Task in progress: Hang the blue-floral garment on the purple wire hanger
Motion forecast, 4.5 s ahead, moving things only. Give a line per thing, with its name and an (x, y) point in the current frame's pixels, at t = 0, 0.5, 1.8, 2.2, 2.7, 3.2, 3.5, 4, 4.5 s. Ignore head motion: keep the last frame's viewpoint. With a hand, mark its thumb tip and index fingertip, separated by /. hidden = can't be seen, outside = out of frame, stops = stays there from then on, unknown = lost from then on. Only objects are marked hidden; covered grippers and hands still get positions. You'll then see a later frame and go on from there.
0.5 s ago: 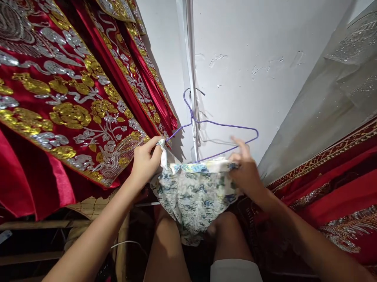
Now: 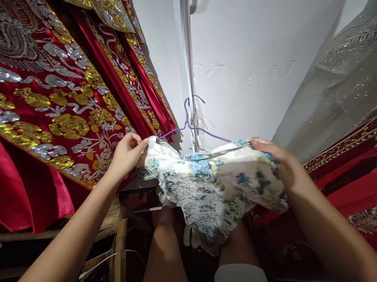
blue-floral white garment: (207, 188) (201, 183) (191, 170) (192, 178) (189, 182) (188, 179) (202, 170) (196, 173) (200, 175)
purple wire hanger: (188, 130) (188, 130) (215, 118) (195, 133) (198, 134) stops
left hand: (149, 142)/(144, 145) (163, 149)/(165, 148) (154, 163)/(175, 159) (183, 214)/(176, 200) (190, 218)/(185, 206) (186, 224)/(170, 220) (205, 220)/(205, 221) (215, 230)/(215, 238) (197, 161)/(194, 151)

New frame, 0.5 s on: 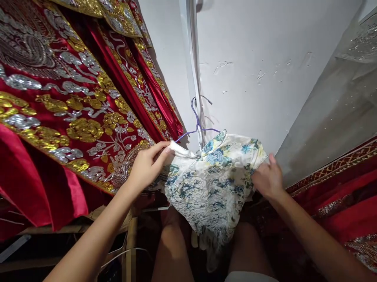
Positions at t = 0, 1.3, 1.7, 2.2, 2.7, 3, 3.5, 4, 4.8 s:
blue-floral white garment: (209, 184) (198, 171) (199, 179) (196, 183) (195, 180) (209, 171) (203, 173) (208, 177) (194, 168)
purple wire hanger: (199, 131) (223, 117) (202, 133) (206, 134) stops
left hand: (169, 149)/(171, 148) (161, 163)/(182, 159) (190, 215)/(183, 201) (197, 219)/(192, 207) (194, 225)/(178, 221) (213, 222)/(214, 223) (224, 233)/(224, 241) (205, 162)/(201, 152) (145, 146)/(144, 148)
right hand: (257, 151)/(239, 151) (249, 160)/(251, 133) (215, 192)/(207, 165) (213, 216)/(214, 229) (215, 222)/(216, 236) (212, 221)/(213, 238) (215, 145)/(213, 153) (215, 155)/(210, 166) (205, 178)/(207, 189)

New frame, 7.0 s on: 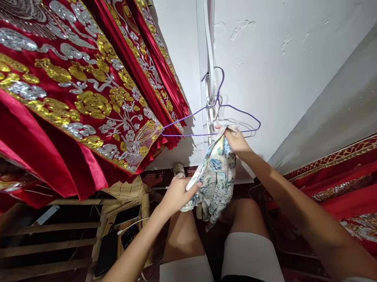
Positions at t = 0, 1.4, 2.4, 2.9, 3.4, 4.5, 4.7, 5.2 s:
blue-floral white garment: (215, 176) (241, 162) (217, 168) (208, 167) (200, 166) (194, 163) (190, 165) (210, 153)
purple wire hanger: (215, 114) (212, 109) (190, 114) (199, 111) (208, 106) stops
left hand: (200, 183)/(191, 195) (187, 118)/(186, 120) (193, 113)/(193, 121) unknown

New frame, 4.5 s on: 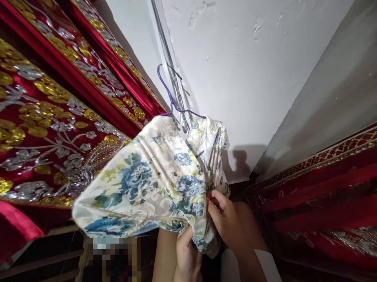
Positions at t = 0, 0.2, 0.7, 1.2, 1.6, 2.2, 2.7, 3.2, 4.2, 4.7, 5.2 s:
blue-floral white garment: (171, 180) (165, 184) (187, 168) (188, 163) (183, 165) (182, 169) (181, 170) (178, 160) (195, 168) (203, 185) (207, 209)
left hand: (198, 220)/(201, 230) (198, 220)/(200, 217) (199, 217)/(193, 205) (200, 211)/(202, 218) (200, 214)/(201, 220) (206, 216)/(205, 227) (206, 216)/(202, 225) (178, 173)/(176, 162) (139, 188)/(143, 174) (169, 192)/(171, 201) (212, 223)/(221, 219)
right hand: (202, 203)/(206, 211) (210, 203)/(218, 218) (202, 218)/(206, 240) (196, 205)/(204, 227) (192, 186)/(190, 201) (185, 149)/(185, 166) (172, 134)/(173, 150) (182, 145)/(181, 163) (204, 210)/(214, 229) (209, 210)/(221, 227) (244, 200)/(199, 199)

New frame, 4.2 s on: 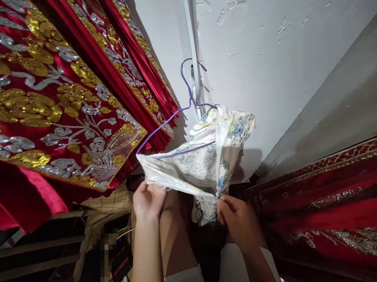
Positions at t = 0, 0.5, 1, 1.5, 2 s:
blue-floral white garment: (206, 161) (215, 177) (224, 196) (228, 210) (206, 196)
left hand: (151, 176)/(154, 164) (185, 180)/(185, 189) (229, 209)/(238, 206) (199, 219)/(193, 234) (173, 201)/(174, 203)
right hand: (215, 200)/(224, 218) (219, 201)/(230, 217) (260, 190)/(213, 188) (232, 183)/(233, 176) (217, 146)/(220, 149)

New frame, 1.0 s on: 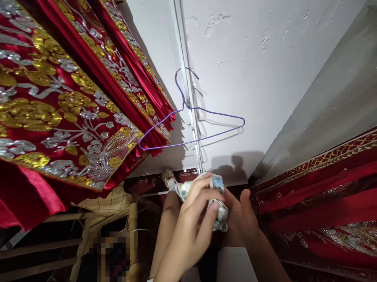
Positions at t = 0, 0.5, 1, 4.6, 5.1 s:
blue-floral white garment: (212, 196) (217, 210) (199, 197) (186, 177) (193, 176)
purple wire hanger: (190, 121) (190, 121) (190, 121) (184, 114) (194, 118)
left hand: (216, 208)/(224, 205) (191, 220)/(186, 235) (168, 203)/(168, 205) (171, 186)/(171, 178) (186, 204)/(182, 193)
right hand: (245, 189)/(204, 189) (219, 184)/(222, 177) (209, 148)/(212, 152) (213, 155)/(217, 119) (225, 195)/(224, 195)

